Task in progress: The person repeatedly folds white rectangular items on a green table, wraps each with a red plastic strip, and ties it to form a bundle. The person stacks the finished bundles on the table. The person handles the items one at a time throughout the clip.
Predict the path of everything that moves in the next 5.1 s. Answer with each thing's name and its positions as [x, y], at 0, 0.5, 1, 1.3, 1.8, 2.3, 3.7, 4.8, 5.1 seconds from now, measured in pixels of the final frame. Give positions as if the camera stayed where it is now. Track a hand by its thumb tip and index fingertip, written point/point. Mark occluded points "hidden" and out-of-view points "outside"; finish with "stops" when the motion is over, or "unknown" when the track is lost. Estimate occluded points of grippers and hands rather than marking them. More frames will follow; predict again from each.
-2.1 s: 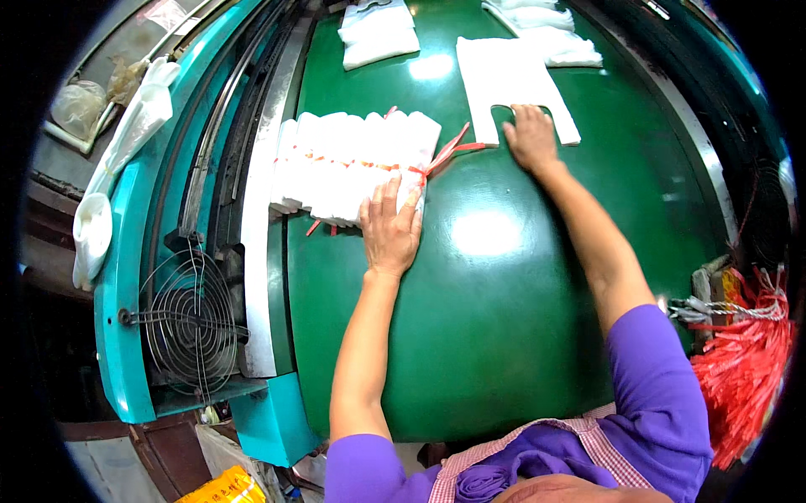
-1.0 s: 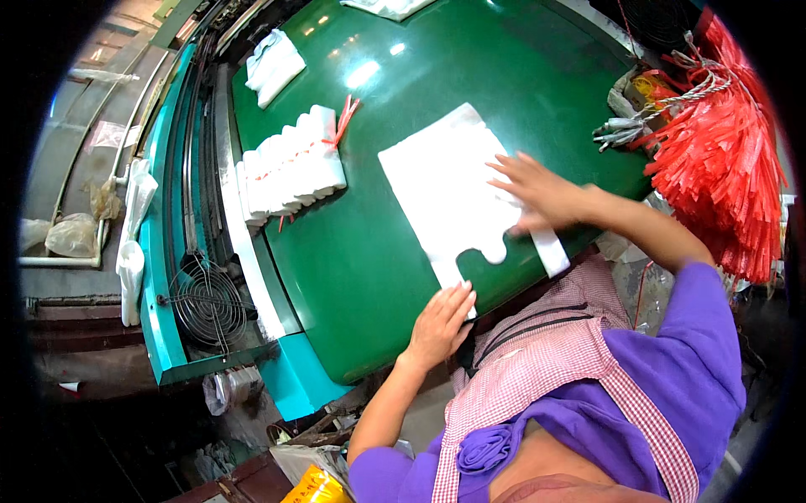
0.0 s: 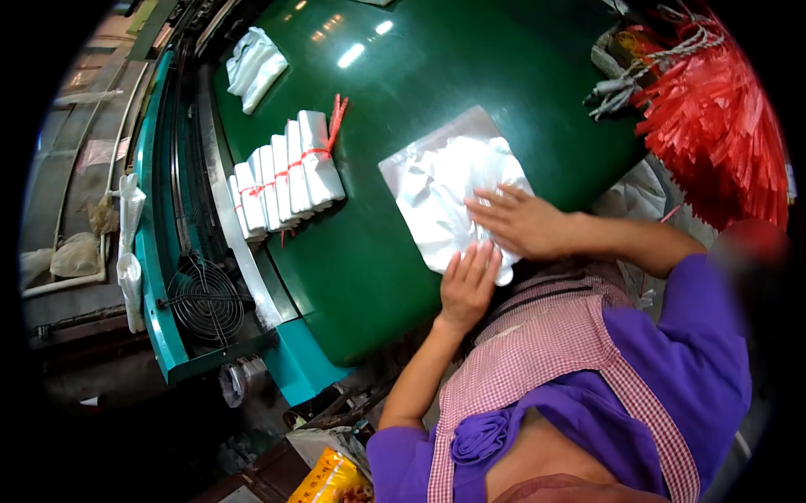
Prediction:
white plastic bag stack: [456, 195] [449, 175] [468, 224] [453, 204] [461, 217] [467, 214] [454, 234] [454, 217] [417, 250]
red plastic strip: hidden hidden hidden hidden hidden hidden [399, 213] [435, 223] [425, 228]
left hand: [488, 272]/[496, 252] [466, 233]/[465, 213] [449, 270]/[460, 251] [444, 228]/[449, 215] [459, 259]/[461, 232] [458, 219]/[447, 197] [432, 223]/[434, 209] [409, 214]/[407, 219] [398, 203]/[390, 205]
right hand: [499, 239]/[482, 215] [493, 236]/[469, 198] [504, 205]/[477, 185] [501, 203]/[473, 204] [512, 246]/[495, 213] [552, 123]/[545, 120] [456, 233]/[450, 226] [439, 227]/[442, 223] [458, 244]/[446, 227]

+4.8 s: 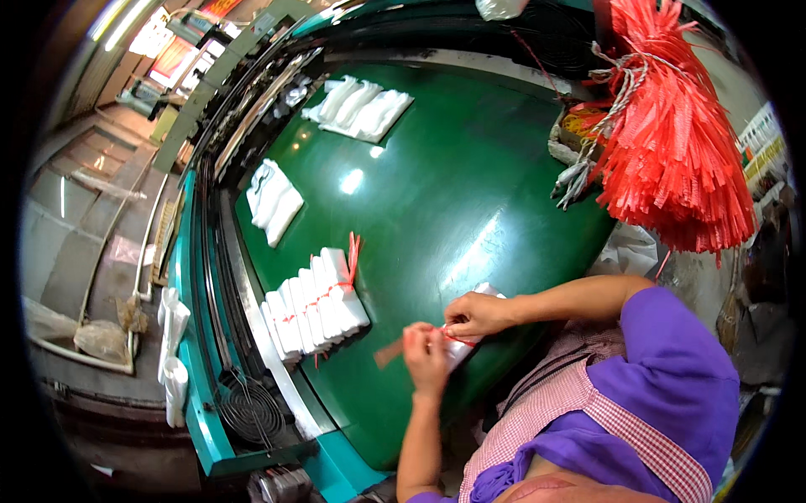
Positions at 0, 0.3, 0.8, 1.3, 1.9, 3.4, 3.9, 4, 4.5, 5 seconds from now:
white plastic bag stack: [466, 329] [433, 361] [457, 342] [455, 338] [451, 323] [333, 274] stops
white plastic bag stack: [382, 116] [382, 116] [382, 116] [382, 116] hidden [407, 184] [366, 276] [407, 305] [424, 294] [421, 292]
red plastic strip: [451, 337] [442, 343] [449, 350] [447, 344] [442, 333] [335, 277] [336, 271] stops
left hand: [428, 333]/[427, 338] [418, 325]/[411, 328] [458, 338]/[443, 328] [461, 342]/[445, 332] [459, 357]/[437, 335] [363, 300]/[353, 287] [402, 317]/[405, 308] [422, 356]/[404, 344] [451, 375]/[452, 364] [463, 359]/[467, 338]
right hand: [455, 340]/[457, 336] [469, 351]/[458, 339] outside [430, 502]/outside [389, 439]/[347, 434] [448, 230]/[443, 223] [375, 268]/[342, 241] [452, 309]/[439, 290] [540, 318]/[518, 312] [461, 331]/[461, 322]

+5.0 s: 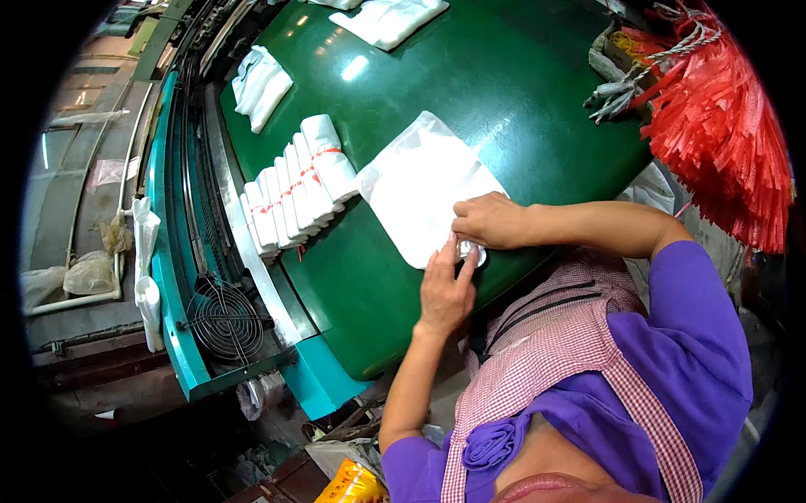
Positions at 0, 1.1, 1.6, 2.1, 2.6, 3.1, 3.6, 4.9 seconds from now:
white plastic bag stack: [426, 189] [465, 239] [458, 220] [473, 234] [497, 252] [468, 276] [479, 263] [445, 269]
red plastic strip: hidden hidden hidden hidden [639, 84] [537, 205] [452, 258] [422, 260]
left hand: [459, 267]/[467, 245] [460, 286]/[466, 268] [454, 244]/[458, 225] [429, 233]/[426, 229] [480, 257]/[473, 243] [440, 284]/[444, 262] [484, 231]/[475, 205] [454, 237]/[452, 236]
right hand: [460, 235]/[461, 224] [488, 212]/[463, 195] [505, 217]/[481, 216] [472, 216]/[476, 203] [615, 82]/[608, 86] [499, 323]/[499, 316] [493, 213]/[486, 223] [472, 226]/[465, 237]

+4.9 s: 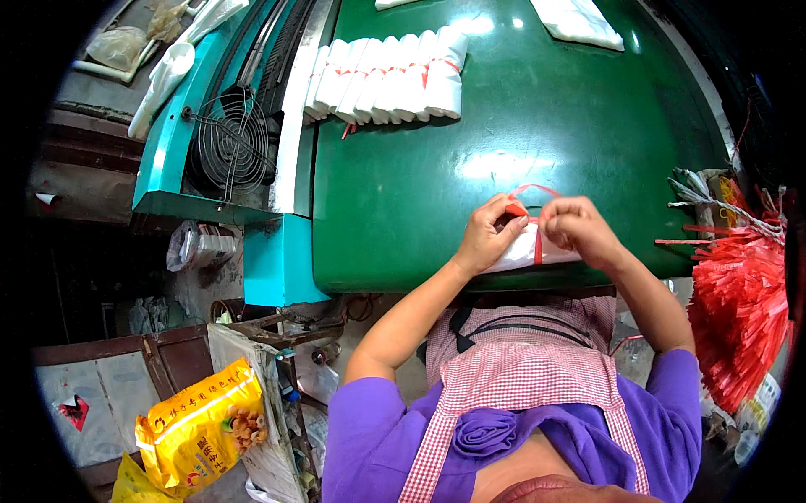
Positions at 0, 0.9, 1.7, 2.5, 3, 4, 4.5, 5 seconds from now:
white plastic bag stack: [531, 245] [499, 113] [446, 58] [466, 50] stops
white plastic bag stack: [577, 21] [577, 21] [577, 21] [577, 21] [579, 63] [503, 183] [497, 160] [497, 162]
red plastic strip: [535, 224] [477, 137] [452, 51] [464, 40] stops
left hand: [524, 222]/[522, 219] [395, 101]/[395, 93] [335, 84]/[341, 90] [378, 82]/[372, 66] [469, 116]/[469, 89] [427, 258]/[427, 223] [475, 210]/[478, 200] [486, 205]/[489, 201]
right hand: [552, 225]/[539, 229] [525, 152]/[526, 113] [444, 85]/[453, 61] [533, 63]/[538, 52] [579, 114]/[575, 107] [560, 289]/[543, 243] [503, 204]/[503, 195] [505, 198]/[501, 168]

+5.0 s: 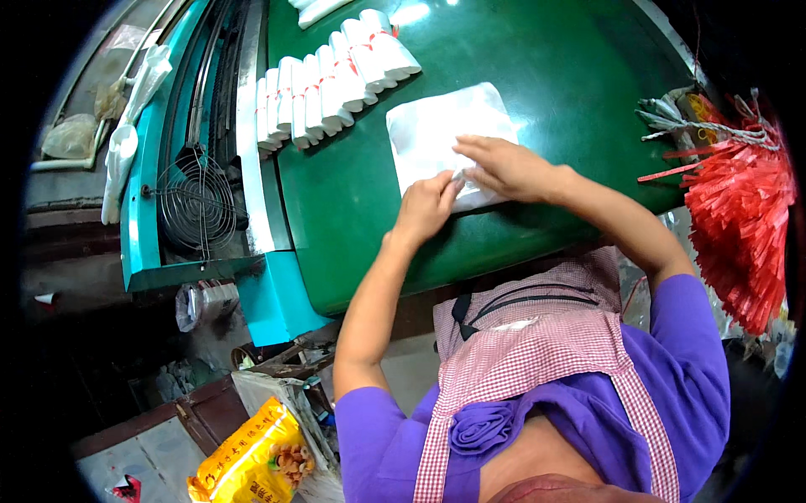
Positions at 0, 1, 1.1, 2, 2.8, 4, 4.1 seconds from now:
white plastic bag stack: [451, 145] [476, 208] [481, 192] [528, 204] [467, 207] [452, 237] [452, 238]
red plastic strip: hidden hidden hidden hidden [518, 211] [494, 235] [478, 220]
left hand: [455, 189]/[457, 184] [449, 233]/[456, 223] [453, 213]/[469, 198] [485, 212]/[479, 184] [481, 182]/[479, 170] [492, 231]/[484, 229] [480, 221]/[471, 221]
right hand: [469, 178]/[458, 149] [513, 217]/[488, 216] [514, 198]/[490, 193] [554, 171]/[558, 161] [550, 251]/[550, 246] [485, 202]/[478, 200] [484, 200]/[482, 198]

